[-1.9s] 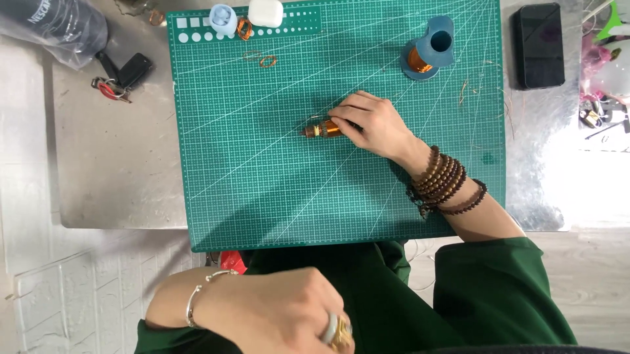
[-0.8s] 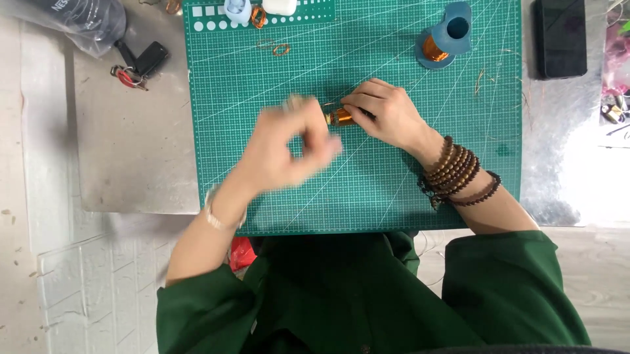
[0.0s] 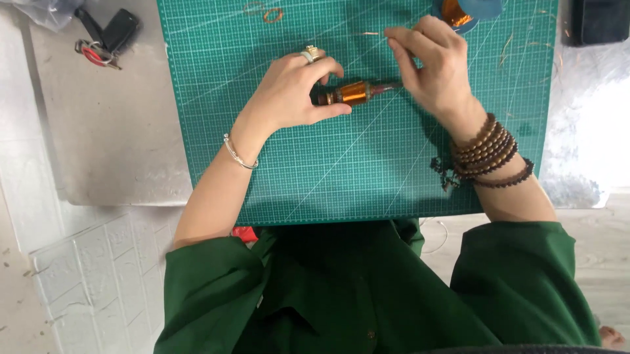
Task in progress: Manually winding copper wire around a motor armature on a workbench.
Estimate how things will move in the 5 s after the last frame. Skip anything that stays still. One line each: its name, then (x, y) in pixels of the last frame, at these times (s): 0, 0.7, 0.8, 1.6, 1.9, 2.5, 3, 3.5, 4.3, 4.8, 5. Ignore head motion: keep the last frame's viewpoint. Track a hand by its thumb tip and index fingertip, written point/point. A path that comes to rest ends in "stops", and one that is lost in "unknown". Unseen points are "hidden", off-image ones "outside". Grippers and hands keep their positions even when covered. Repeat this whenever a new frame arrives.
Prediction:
thin copper wire strand: (372, 33) (389, 67) (387, 72) (379, 86) (381, 87) (375, 87) (381, 90) (380, 83) (385, 77) stops
left hand: (350, 110)/(339, 77) (344, 102)/(340, 82) (344, 105)/(341, 83) (333, 106)/(335, 82) (335, 108)/(339, 84) stops
right hand: (391, 38)/(387, 35) (397, 61)/(397, 60) (399, 66)/(398, 64) (383, 91)/(384, 85) (384, 87)/(387, 87) (380, 89)/(379, 88) (385, 86)/(389, 87) (400, 78)/(406, 82) (411, 70)/(416, 74) stops

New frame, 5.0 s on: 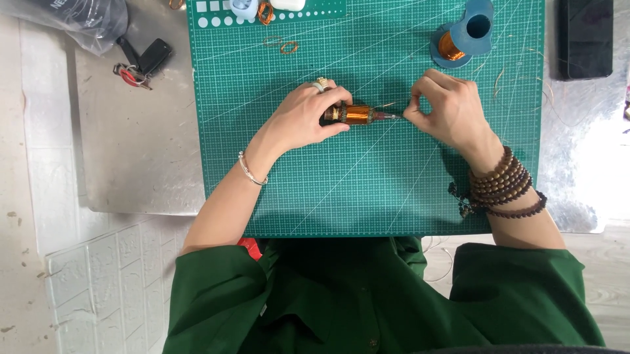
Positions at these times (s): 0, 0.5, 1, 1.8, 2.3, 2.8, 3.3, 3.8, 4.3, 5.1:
thin copper wire strand: (390, 104) (391, 105) (396, 106) (405, 111) (405, 113) (404, 114) (384, 102) (438, 115) (445, 104) (466, 92)
right hand: (414, 96)/(418, 101) (415, 96)/(419, 100) (420, 95)/(425, 98) (424, 97)/(434, 107) (424, 99)/(436, 117) (425, 103)/(435, 119) (391, 122)/(405, 100) (357, 170)/(365, 147) (374, 135)/(384, 134) (385, 117)/(382, 114)

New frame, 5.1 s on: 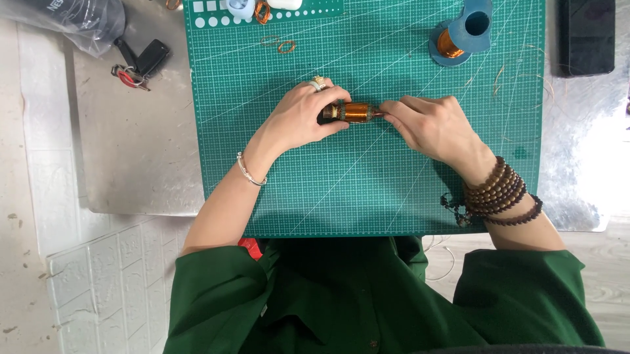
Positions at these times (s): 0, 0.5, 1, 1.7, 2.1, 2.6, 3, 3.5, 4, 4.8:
thin copper wire strand: (467, 88) (469, 87) (471, 86) (473, 87) (472, 87) (472, 86) (473, 85) (482, 76) stops
right hand: (384, 114)/(382, 112) (385, 113)/(381, 107) (387, 113)/(385, 108) (388, 112)/(398, 117) (389, 110)/(398, 117) (390, 110)/(397, 111) (390, 110)/(396, 113) (401, 103)/(407, 110) (397, 106)/(402, 111) (390, 110)/(397, 114)

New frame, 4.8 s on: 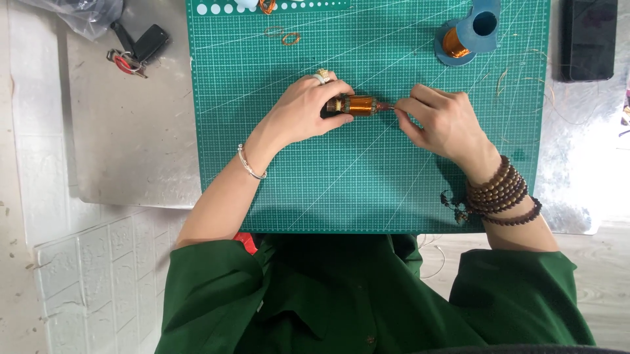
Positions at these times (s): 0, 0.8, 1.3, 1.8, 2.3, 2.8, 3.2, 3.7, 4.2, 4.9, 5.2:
thin copper wire strand: (484, 79) (484, 76) (484, 76) (489, 73) (489, 75) (488, 77) (486, 78) (515, 68) (519, 64) (508, 70) (503, 73)
right hand: (394, 107)/(401, 112) (392, 109)/(397, 113) (394, 107)/(397, 112) (396, 106)/(398, 105) (395, 106)/(397, 103) (395, 106)/(398, 111) (392, 108)/(395, 112) (388, 111)/(390, 116) stops

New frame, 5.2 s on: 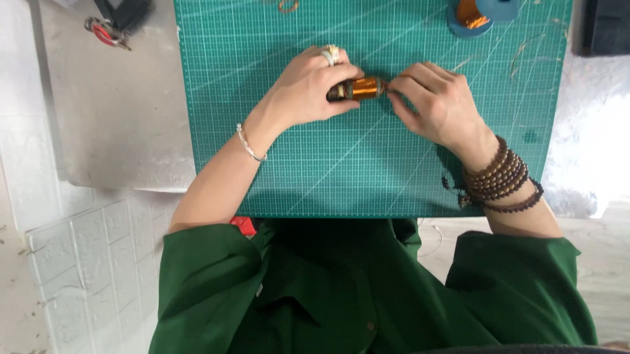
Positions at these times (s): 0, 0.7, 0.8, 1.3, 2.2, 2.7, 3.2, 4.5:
thin copper wire strand: (526, 44) (537, 40) (537, 39) (537, 39) (532, 45) (535, 42) (536, 49) (534, 51)
left hand: (357, 106)/(359, 77) (361, 107)/(357, 80) (360, 107)/(357, 80) (360, 107)/(357, 80) (360, 108)/(357, 81) (355, 96)/(353, 86) (354, 90)/(351, 90) (339, 87)/(335, 90)

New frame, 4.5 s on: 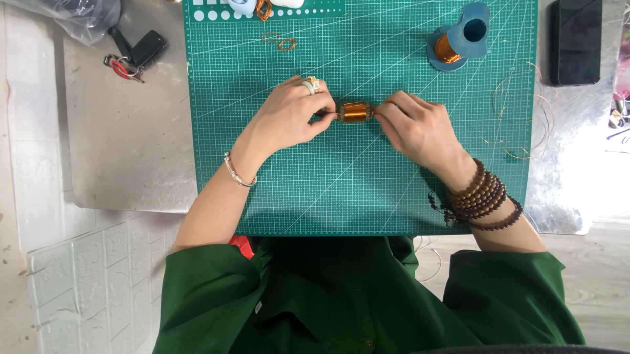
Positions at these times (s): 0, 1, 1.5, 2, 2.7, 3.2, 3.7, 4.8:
thin copper wire strand: (502, 81) (500, 106) (496, 106) (491, 99) (486, 100) (495, 109) (453, 88) (557, 55)
left hand: (332, 113)/(329, 115) (232, 115)/(227, 118) (219, 116)/(213, 106) (317, 117)/(320, 108) (314, 121)/(313, 129) (309, 121)/(309, 128) (303, 123)/(305, 125) (299, 124)/(302, 126)
right hand: (381, 112)/(381, 113) (399, 103)/(406, 109) (396, 108)/(403, 110) (387, 115)/(392, 118) (399, 112)/(403, 113) (431, 99)/(436, 98) (475, 73)/(482, 84) (598, 45)/(595, 55)

